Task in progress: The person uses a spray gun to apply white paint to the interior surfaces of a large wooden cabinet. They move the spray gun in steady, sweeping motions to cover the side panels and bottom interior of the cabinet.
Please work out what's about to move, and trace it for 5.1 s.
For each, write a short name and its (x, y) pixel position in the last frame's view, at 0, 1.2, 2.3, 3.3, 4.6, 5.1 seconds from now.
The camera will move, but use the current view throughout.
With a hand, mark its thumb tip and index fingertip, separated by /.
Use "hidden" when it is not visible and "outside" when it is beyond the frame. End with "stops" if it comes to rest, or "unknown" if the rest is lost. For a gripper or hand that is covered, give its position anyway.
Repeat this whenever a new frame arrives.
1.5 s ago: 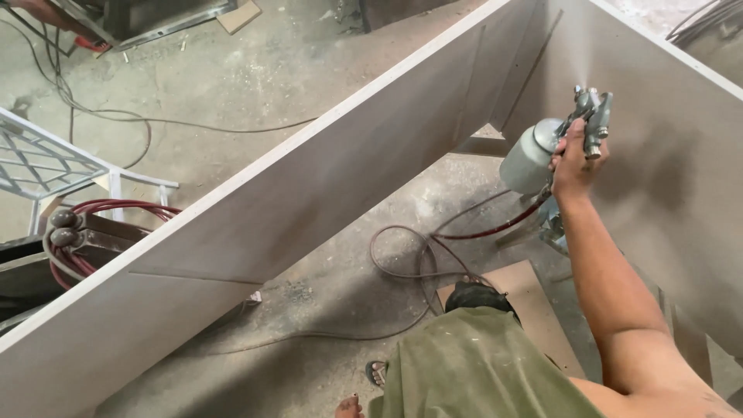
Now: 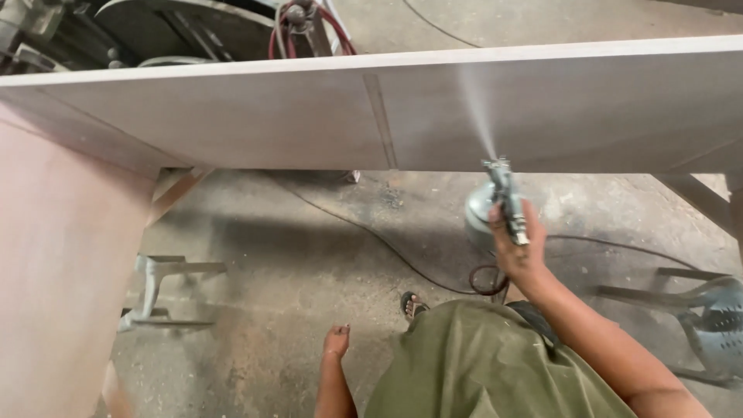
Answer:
metal spray gun with paint cup and red hose: (497, 207) outside outside outside outside outside
left hand: (348, 323)/(348, 328) (476, 249)/(467, 254) (565, 283)/(548, 283) outside (627, 275)/(609, 259) (589, 272)/(566, 263)
right hand: (495, 214)/(494, 211) outside outside outside outside outside

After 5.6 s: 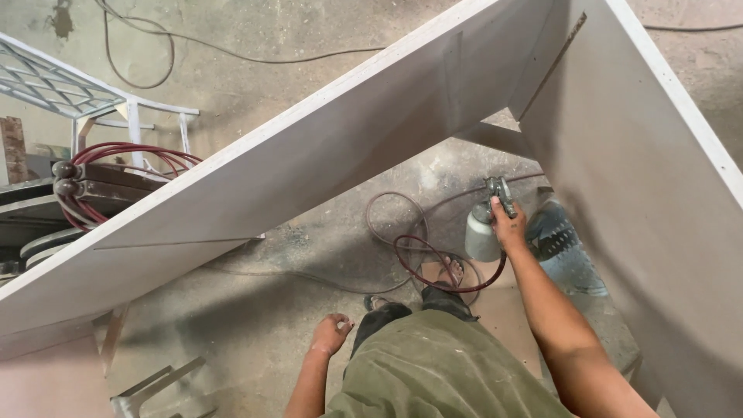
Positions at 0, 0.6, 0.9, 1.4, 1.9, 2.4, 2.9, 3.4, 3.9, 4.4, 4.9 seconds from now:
metal spray gun with paint cup and red hose: (491, 217) (493, 231) (499, 250) (476, 278) (262, 347) (147, 405) (209, 356) (150, 380) outside outside (64, 390)
left hand: (354, 320)/(348, 319) (356, 317)/(351, 317) (360, 313)/(356, 312) (347, 320)/(344, 319) (279, 392)/(283, 389) outside outside outside outside outside (102, 412)/(109, 417)
right hand: (494, 197)/(494, 212) (496, 223)/(497, 234) (500, 259)/(500, 262) (483, 296)/(477, 292) (266, 355)/(272, 349) outside/(155, 403) (197, 357)/(213, 352) (149, 392)/(155, 383) outside outside (58, 389)/(64, 386)

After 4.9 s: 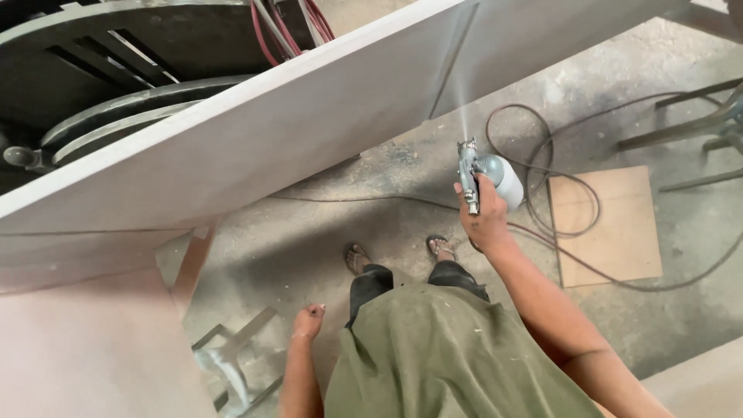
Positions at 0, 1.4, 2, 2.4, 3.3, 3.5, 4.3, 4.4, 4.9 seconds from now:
metal spray gun with paint cup and red hose: (483, 179) (475, 223) (362, 261) (135, 369) (170, 316) (174, 316) (95, 376) (79, 388) outside
left hand: (319, 304)/(323, 311) (294, 268)/(296, 269) (301, 362)/(303, 364) outside outside outside outside stops
right hand: (457, 187)/(474, 177) (460, 236)/(486, 230) (363, 273)/(367, 259) (145, 389)/(140, 366) (153, 325)/(164, 311) (156, 324)/(167, 309) (101, 400)/(107, 378) (86, 413)/(90, 389) outside

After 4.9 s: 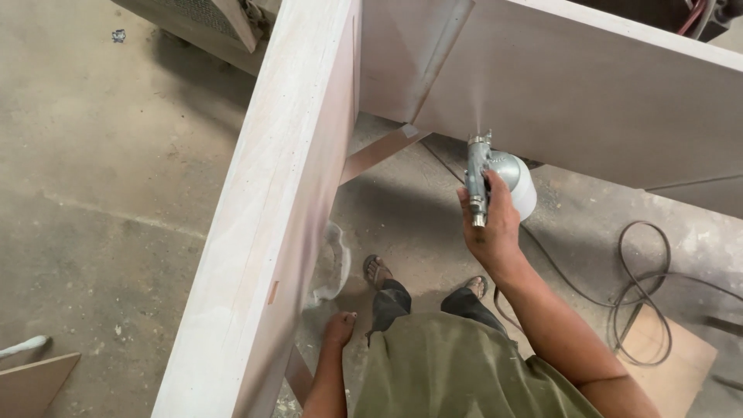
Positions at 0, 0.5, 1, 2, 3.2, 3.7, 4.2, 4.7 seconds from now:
metal spray gun with paint cup and red hose: (492, 182) (435, 189) (433, 182) (463, 206) outside (736, 262) (523, 208) (706, 258)
left hand: (355, 309)/(355, 313) (340, 325)/(341, 325) (337, 330)/(340, 338) (371, 276)/(373, 275) (460, 272)/(453, 274) (395, 264)/(384, 266) (354, 288)/(348, 295) (394, 277)/(386, 283)
right hand: (461, 195)/(483, 174) (408, 184)/(421, 174) (409, 177)/(421, 166) (473, 215)/(466, 204) outside outside/(727, 275) (529, 224)/(515, 217) (718, 265)/(701, 272)

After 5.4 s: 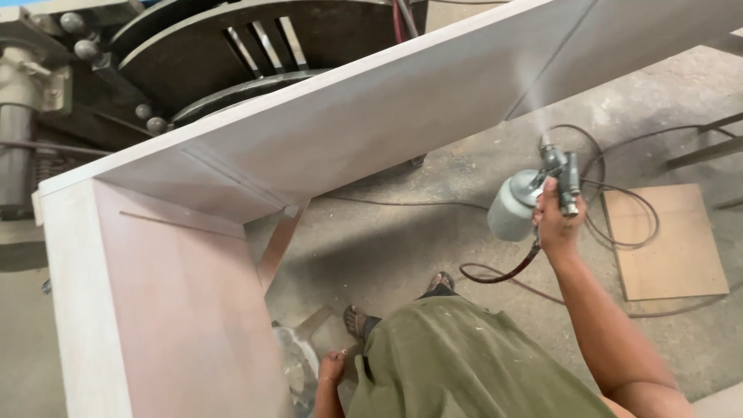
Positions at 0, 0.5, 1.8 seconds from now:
metal spray gun with paint cup and red hose: (537, 193) (354, 266) (555, 199)
left hand: (346, 346)/(346, 352) (306, 369)/(311, 373) (340, 343)/(338, 348)
right hand: (549, 182)/(544, 196) (357, 268)/(364, 274) (561, 180)/(560, 190)

